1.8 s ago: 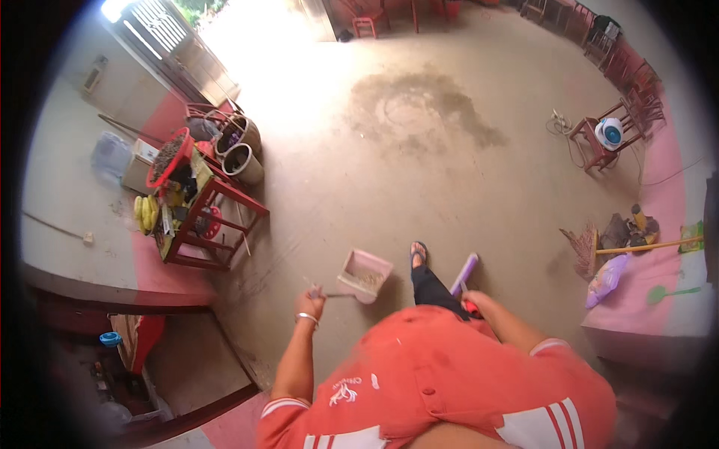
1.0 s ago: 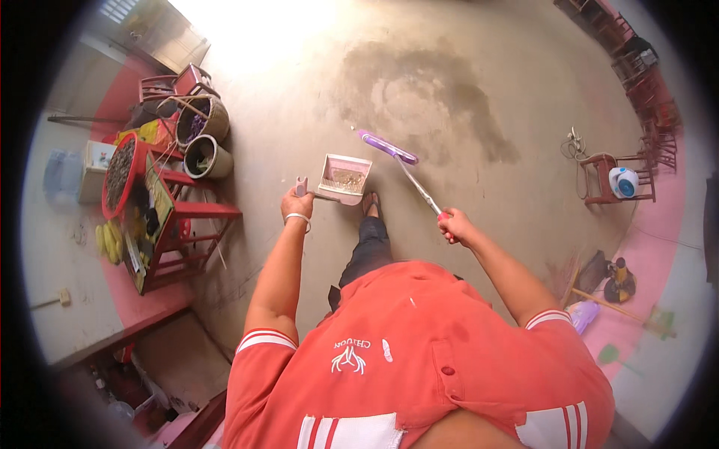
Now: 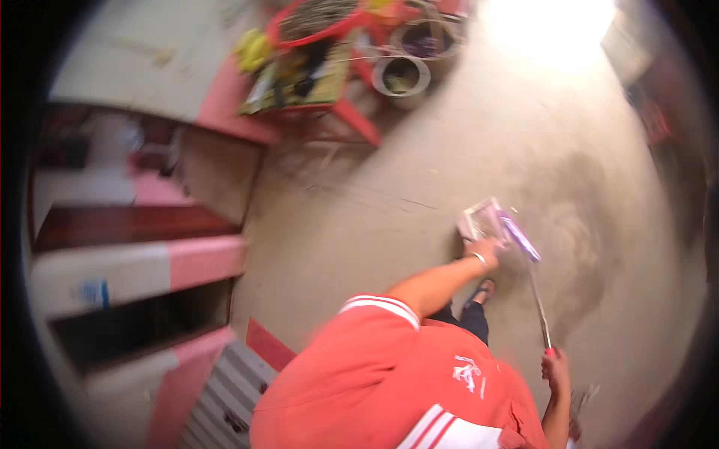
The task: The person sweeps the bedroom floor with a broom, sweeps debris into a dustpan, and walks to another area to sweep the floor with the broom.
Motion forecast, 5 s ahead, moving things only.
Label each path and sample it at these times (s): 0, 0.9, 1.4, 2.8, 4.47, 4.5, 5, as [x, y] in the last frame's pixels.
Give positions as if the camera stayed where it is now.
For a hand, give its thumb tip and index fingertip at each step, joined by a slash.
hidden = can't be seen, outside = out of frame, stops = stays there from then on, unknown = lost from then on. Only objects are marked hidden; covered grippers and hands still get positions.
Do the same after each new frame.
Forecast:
purple broom: [532, 278] [543, 300] [545, 268] [546, 293] [383, 199] [384, 198] [538, 177]
pink long-handled dustpan: [482, 223] [505, 250] [509, 247] [504, 243] [371, 263] [371, 265] [409, 236]
left hand: [490, 257]/[493, 246] [479, 255]/[477, 245] [478, 257]/[477, 248] [460, 264]/[463, 256] [360, 314]/[355, 309] [359, 315]/[353, 310] [358, 276]/[353, 273]
right hand: [546, 358]/[551, 346] [542, 364]/[546, 351] [532, 320]/[533, 317] [536, 365]/[536, 361] [438, 214]/[438, 214] [436, 210]/[435, 210] [582, 231]/[580, 226]

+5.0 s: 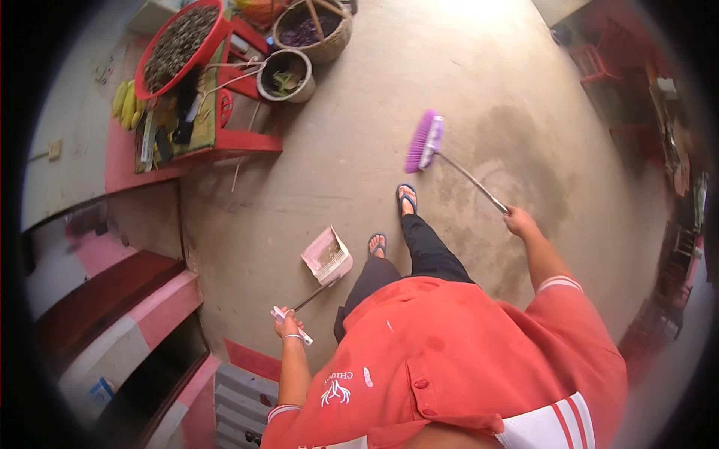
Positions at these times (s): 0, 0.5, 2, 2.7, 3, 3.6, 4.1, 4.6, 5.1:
purple broom: [453, 164] [452, 119] [394, 13] [512, 58] outside outside outside outside outside
pink long-handled dustpan: [327, 258] [337, 181] [335, 145] hidden hidden hidden hidden hidden hidden
left hand: [291, 311]/[287, 308] [296, 239]/[290, 235] [273, 166]/[254, 159] [360, 51]/[359, 54] [353, 58]/[351, 61] outside outside outside outside
right hand: [509, 217]/[507, 209] [506, 189]/[505, 186] [436, 33]/[439, 36] [552, 106]/[552, 117] [479, 18]/[483, 25] outside/[481, 3] outside outside outside/[526, 5]

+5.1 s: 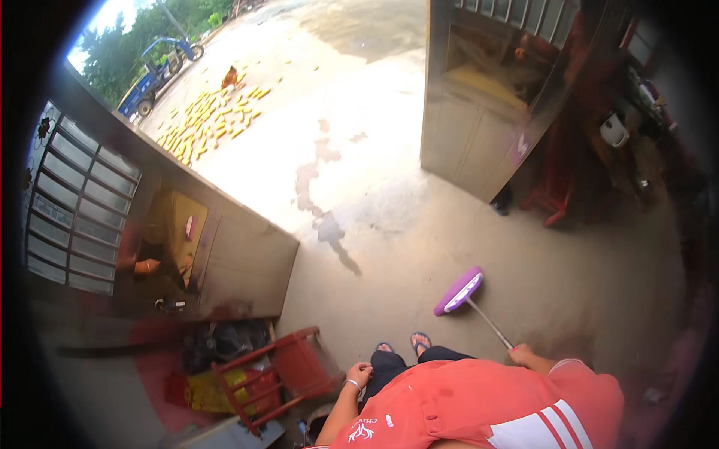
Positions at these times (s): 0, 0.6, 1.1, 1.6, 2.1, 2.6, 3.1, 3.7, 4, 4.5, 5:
purple broom: [476, 309] [338, 231] [436, 261] [442, 250] [410, 229] [475, 285] [401, 264] [505, 366] [518, 341] [529, 259] [542, 348]
left hand: [371, 367]/[371, 365] [328, 311]/[330, 310] [306, 317]/[307, 318] [349, 268]/[350, 269] [352, 327]/[352, 326] [361, 272]/[363, 273] [299, 279]/[300, 278] [396, 307]/[397, 304] [420, 306]/[420, 305] [436, 282]/[435, 280] [513, 280]/[509, 282]
right hand: [511, 352]/[514, 360] [385, 257]/[390, 258] [457, 313]/[464, 320] [462, 314]/[468, 319] [444, 264]/[448, 268] [485, 358]/[490, 364] [418, 306]/[424, 308] [485, 409]/[483, 414] [490, 390]/[488, 393] [530, 296]/[529, 292] [510, 397]/[510, 397]

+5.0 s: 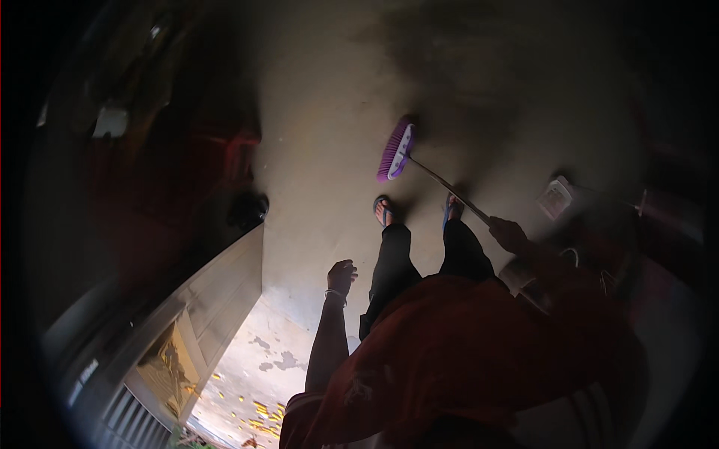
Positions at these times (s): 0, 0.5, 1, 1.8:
purple broom: [427, 171] [412, 90] [480, 147] [558, 252]
left hand: [351, 263]/[353, 261] [372, 276]/[372, 272] [429, 230]/[430, 228] [570, 157]/[568, 154]
right hand: [493, 230]/[494, 223] [449, 144]/[447, 142] [511, 208]/[510, 211] [539, 304]/[538, 305]

